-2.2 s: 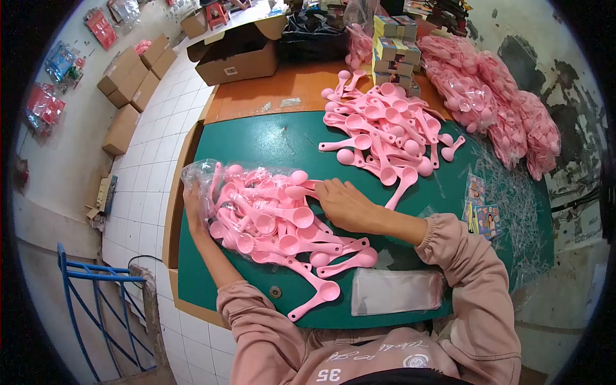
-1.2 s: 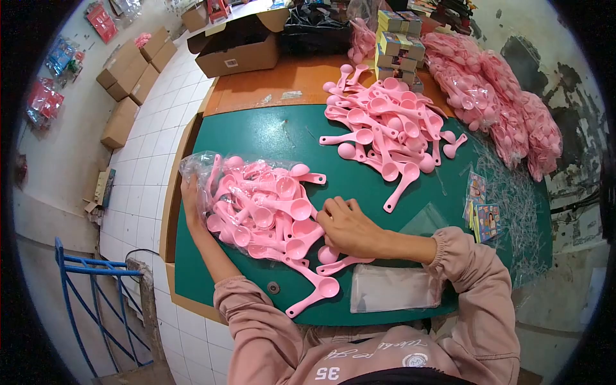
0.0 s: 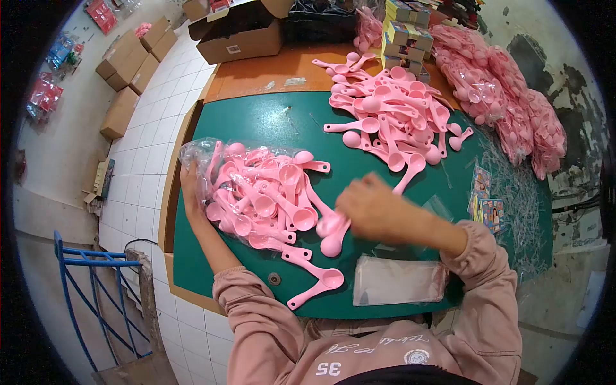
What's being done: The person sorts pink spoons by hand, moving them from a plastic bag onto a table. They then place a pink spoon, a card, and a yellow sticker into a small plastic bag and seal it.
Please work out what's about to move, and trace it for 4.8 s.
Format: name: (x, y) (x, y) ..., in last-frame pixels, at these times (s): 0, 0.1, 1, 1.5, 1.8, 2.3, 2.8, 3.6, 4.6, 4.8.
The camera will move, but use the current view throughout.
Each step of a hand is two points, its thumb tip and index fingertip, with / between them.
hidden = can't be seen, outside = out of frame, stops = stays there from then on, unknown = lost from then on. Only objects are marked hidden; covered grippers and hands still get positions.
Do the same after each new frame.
pink plastic spoon: (332, 223) (355, 149) hidden hidden hidden hidden hidden hidden hidden hidden
right hand: (356, 220)/(349, 210) (377, 158)/(369, 141) (396, 129)/(383, 112) (302, 213)/(300, 176) (343, 199)/(332, 184) (326, 242)/(331, 226) (407, 112)/(409, 101) (294, 180)/(288, 167) (348, 163)/(347, 152) (338, 156)/(334, 139)

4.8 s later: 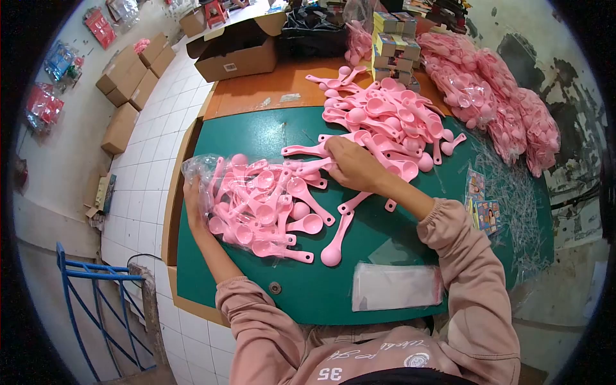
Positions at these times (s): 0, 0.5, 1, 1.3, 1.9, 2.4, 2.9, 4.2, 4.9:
large clear plastic bag: (235, 198) (235, 199) (235, 200) (236, 199) (235, 199) (235, 199) (237, 199) (211, 199) (225, 199)
left hand: (197, 173)/(201, 167) (197, 174)/(200, 167) (196, 174)/(201, 168) (195, 174)/(202, 169) (196, 173)/(201, 167) (194, 173)/(199, 167) (195, 171)/(200, 165) (179, 167)/(188, 164) (184, 170)/(193, 165)
right hand: (333, 168)/(328, 152) (365, 125)/(361, 107) (344, 171)/(337, 160) (347, 165)/(340, 154) (352, 219)/(349, 211) (380, 118)/(380, 102) (383, 163)/(370, 142) (322, 228)/(303, 195) (397, 118)/(383, 98)

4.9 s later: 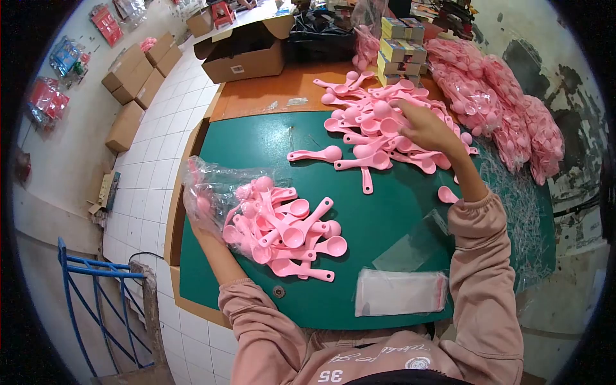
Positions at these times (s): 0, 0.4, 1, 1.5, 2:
right hand: (404, 125)/(391, 104) (362, 166)/(347, 151) (377, 160)/(365, 156) (284, 232)/(281, 210) (308, 231)/(291, 226)

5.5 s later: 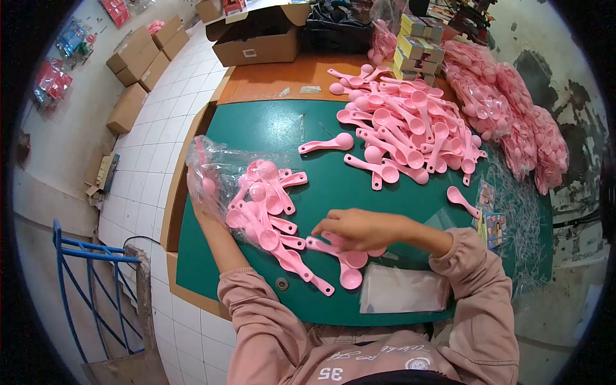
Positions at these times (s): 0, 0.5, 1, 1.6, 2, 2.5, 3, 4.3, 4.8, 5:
pink plastic spoon: (347, 269) (347, 269) (347, 269) (347, 269) (347, 269) (347, 269) (345, 199) hidden hidden hidden
pink plastic spoon: hidden hidden hidden (318, 213) (318, 213) (318, 213) (338, 164) hidden hidden hidden
right hand: (338, 248)/(320, 232) (347, 228)/(334, 209) (296, 187)/(293, 178) (381, 146)/(375, 146) (349, 198)/(336, 190) (373, 157)/(360, 147) (353, 201)/(342, 193) (308, 198)/(301, 185) (354, 163)/(352, 149) (383, 142)/(380, 124)

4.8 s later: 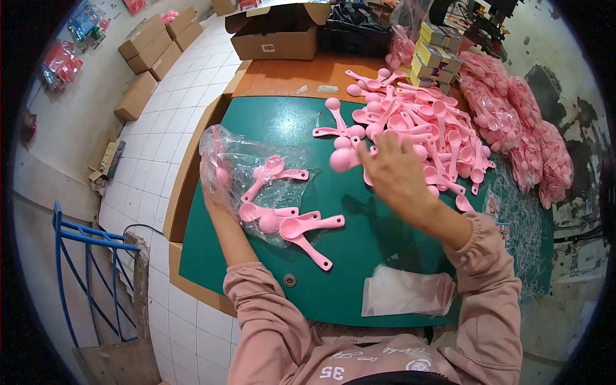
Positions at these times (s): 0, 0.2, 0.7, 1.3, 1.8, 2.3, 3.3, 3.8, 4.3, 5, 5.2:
large clear plastic bag: (252, 181) (253, 181) (252, 181) (251, 181) (259, 178) (263, 147) (456, 116) (470, 137) (407, 121) (244, 101) (263, 88)
left hand: (211, 147)/(218, 133) (212, 148)/(216, 133) (211, 150)/(219, 141) (215, 146)/(221, 138) (216, 144)/(219, 135) (240, 134)/(231, 119) (369, 63)/(349, 58) (389, 67)/(376, 58) (343, 59)/(341, 56) (161, 162)/(167, 147) (172, 144)/(181, 131)
right hand: (371, 164)/(371, 151) (400, 146)/(399, 128) (316, 239)/(312, 224) (278, 196)/(270, 184) (324, 199)/(319, 190) (433, 116)/(439, 100) (502, 131)/(489, 115) (500, 167)/(509, 160) (419, 186)/(415, 167) outside outside

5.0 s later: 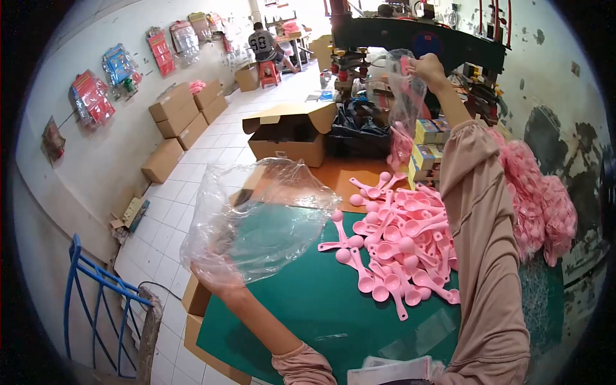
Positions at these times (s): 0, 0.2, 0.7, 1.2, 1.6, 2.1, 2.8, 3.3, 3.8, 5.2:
large clear plastic bag: (258, 218) (274, 206) (465, 315) (584, 283) hidden hidden hidden hidden hidden hidden
small clear plastic sleeve: (420, 337) (420, 337) (420, 337) (420, 337) (420, 337) (420, 337) (418, 339) (424, 347) (414, 344) (425, 352)
pink plastic spoon: (443, 293) (443, 293) (443, 293) (443, 293) (443, 293) (443, 293) (461, 300) (462, 324) (439, 343) (402, 361)
left hand: (189, 261)/(194, 248) (199, 249)/(205, 237) (446, 320)/(445, 271) (330, 346)/(332, 331) (332, 346)/(335, 333) (415, 360)/(418, 345) (410, 337)/(412, 335) (424, 343)/(425, 330) (423, 350)/(428, 333) (428, 337)/(437, 339)
right hand: (410, 58)/(416, 57) (403, 75)/(406, 50) (465, 316)/(465, 302) unknown

